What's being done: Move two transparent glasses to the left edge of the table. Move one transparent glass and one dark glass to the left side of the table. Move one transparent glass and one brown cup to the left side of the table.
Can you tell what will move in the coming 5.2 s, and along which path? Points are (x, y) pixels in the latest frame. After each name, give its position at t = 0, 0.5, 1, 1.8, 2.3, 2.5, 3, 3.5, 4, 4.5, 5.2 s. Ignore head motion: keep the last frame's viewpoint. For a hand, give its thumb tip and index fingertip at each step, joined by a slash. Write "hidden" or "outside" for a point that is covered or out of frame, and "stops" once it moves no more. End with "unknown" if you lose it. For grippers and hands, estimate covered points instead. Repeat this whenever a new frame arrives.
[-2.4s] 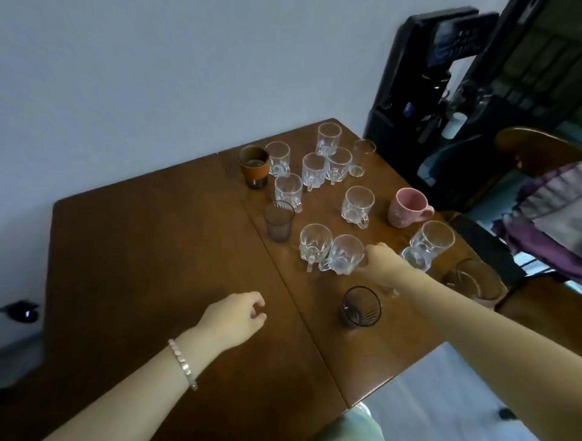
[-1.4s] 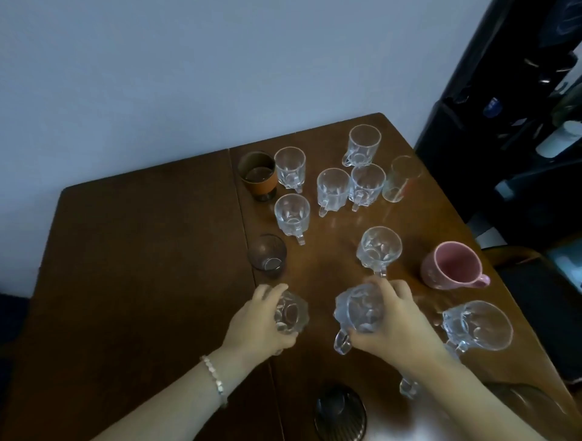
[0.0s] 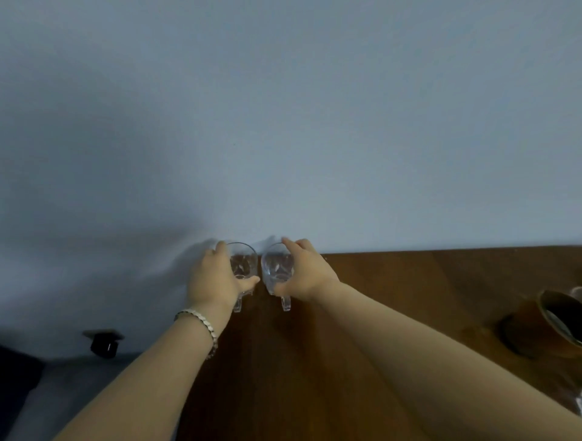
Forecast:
clear faceted glass mug: outside outside outside outside outside outside (369, 303) (342, 258) (338, 263) stops
gray ribbed tumbler: outside outside outside outside outside outside (479, 344) (380, 262) stops
brown cup with orange band: (544, 326) (544, 326) (544, 326) (544, 326) (544, 326) (544, 326) (544, 326) (544, 326) (544, 326) (544, 326) outside
left hand: (256, 277)/(226, 250) (297, 341)/(282, 309) outside outside outside outside/(577, 398) (387, 330)/(361, 267) (344, 268)/(334, 229) (374, 293)/(365, 258) (486, 427)/(473, 406) outside
right hand: (273, 286)/(283, 234) outside/(390, 432) outside outside outside outside (479, 369)/(479, 293) (373, 274)/(386, 239) (471, 304)/(462, 270) outside outside

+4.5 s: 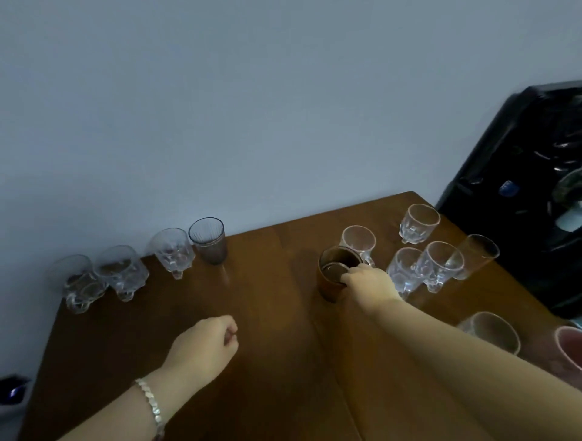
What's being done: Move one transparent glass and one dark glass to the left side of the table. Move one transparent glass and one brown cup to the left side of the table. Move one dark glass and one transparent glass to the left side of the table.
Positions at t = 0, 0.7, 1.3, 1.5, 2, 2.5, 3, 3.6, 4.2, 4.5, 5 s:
clear faceted glass mug: (358, 245) (358, 245) (358, 263) (340, 309) (112, 396) (57, 343) (59, 339) (54, 350) stops
brown cup with orange band: (336, 272) (382, 300) (420, 292) (406, 300) (262, 350) (155, 332) (104, 313) (105, 321) stops
clear faceted glass mug: (489, 335) (489, 335) (489, 335) (489, 335) (489, 335) (489, 335) (489, 335) (489, 335) (489, 335) (493, 365) outside
left hand: (238, 333)/(241, 323) (352, 278)/(335, 258) (370, 275)/(352, 244) (354, 326)/(332, 282) (133, 414)/(94, 357) (68, 356)/(44, 315) (67, 356)/(45, 312) (220, 405)/(220, 390) outside outside outside
right hand: (354, 282)/(341, 279) (388, 322)/(378, 263) (424, 308)/(416, 249) (411, 324)/(400, 257) (236, 398)/(251, 307) (109, 366)/(149, 291) (67, 355)/(119, 276) (308, 415)/(310, 388) (493, 367)/(480, 299) (509, 395)/(483, 330) outside/(573, 378)

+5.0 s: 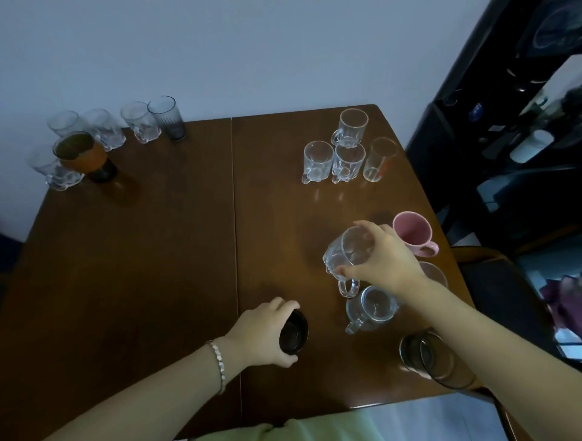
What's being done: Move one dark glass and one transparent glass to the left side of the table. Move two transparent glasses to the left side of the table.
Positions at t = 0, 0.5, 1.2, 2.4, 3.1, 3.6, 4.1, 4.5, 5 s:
dark ribbed tumbler: (293, 331) (133, 237) (128, 142) (125, 152) stops
clear faceted glass mug: (347, 255) (234, 228) (172, 170) (163, 152) stops
round-bellied glass mug: (371, 307) (371, 307) (371, 307) (371, 307) (371, 307) (368, 308) (192, 282) (15, 254) (40, 198)
clear faceted glass mug: (430, 276) (430, 276) (430, 276) (430, 276) (420, 283) (461, 275) (281, 259) (93, 251) (67, 206)
left hand: (298, 357)/(300, 300) (149, 247)/(131, 209) (131, 155)/(124, 127) (205, 239)/(214, 228) (317, 303)/(317, 283) (389, 325)/(383, 280) (198, 298)/(182, 262) (13, 261)/outside (41, 200)/(30, 181)
right hand: (335, 267)/(352, 219) (213, 243)/(237, 197) (150, 173)/(177, 143) (274, 248)/(280, 243) (402, 291)/(428, 259) (435, 284)/(470, 247) (271, 279)/(285, 229) (95, 270)/(115, 227) (74, 224)/(95, 185)

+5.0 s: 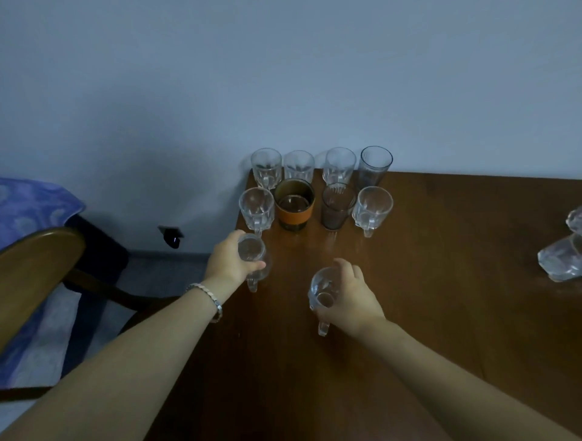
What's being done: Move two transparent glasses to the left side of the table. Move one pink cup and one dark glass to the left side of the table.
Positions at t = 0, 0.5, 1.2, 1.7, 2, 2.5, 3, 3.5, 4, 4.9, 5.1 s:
clear faceted glass mug: (326, 290) (292, 251) stops
pink ceramic cup: outside outside outside outside outside outside outside (540, 390) (352, 253) (346, 253) (345, 254)
large smoky glass: outside outside outside outside outside outside outside outside (470, 346) (388, 252) (388, 252)
left hand: (266, 264)/(248, 236) (263, 263)/(244, 227) (484, 399)/(475, 379) outside outside outside outside (573, 436)/(538, 349) (359, 270)/(347, 224) (378, 263)/(371, 222) (473, 280)/(461, 263)
right hand: (315, 307)/(331, 256) (278, 271)/(304, 221) outside/(538, 410) outside outside outside outside outside (463, 376)/(480, 303) (447, 310)/(443, 293) (540, 336)/(527, 320)

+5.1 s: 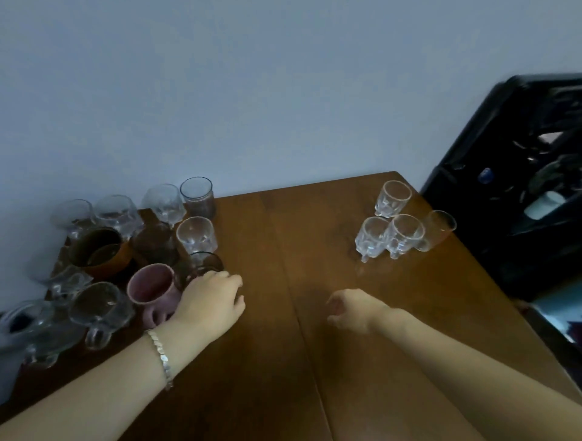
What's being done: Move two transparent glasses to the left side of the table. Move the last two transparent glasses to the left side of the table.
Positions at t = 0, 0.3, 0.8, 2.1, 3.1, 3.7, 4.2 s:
clear faceted glass mug: (372, 237) (372, 237) (372, 237) (106, 428) (31, 404) (17, 416) (17, 416)
clear faceted glass mug: (404, 235) (404, 235) (404, 235) (267, 378) (97, 383) (90, 389) (90, 389)
left hand: (248, 287)/(246, 272) (345, 271)/(338, 262) (364, 251)/(355, 247) outside/(81, 391) (34, 427)/outside (290, 341)/(287, 325) (388, 285)/(378, 279)
right hand: (328, 317)/(327, 304) (408, 258)/(404, 240) (389, 239)/(390, 217) (261, 418)/(246, 344) outside/(85, 342) (374, 345)/(374, 329) (431, 236)/(439, 206)

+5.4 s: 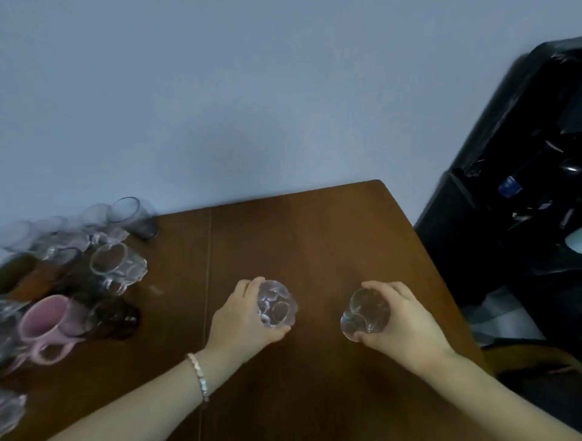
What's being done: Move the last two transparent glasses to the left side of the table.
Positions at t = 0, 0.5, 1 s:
clear faceted glass mug: (276, 306) (46, 393) (36, 389)
clear tumbler with red markings: (365, 315) (219, 391) (149, 395)
left hand: (293, 323)/(266, 274) (65, 409)/(23, 377) (51, 403)/(15, 380)
right hand: (350, 332)/(357, 278) outside/(157, 381) outside/(86, 381)

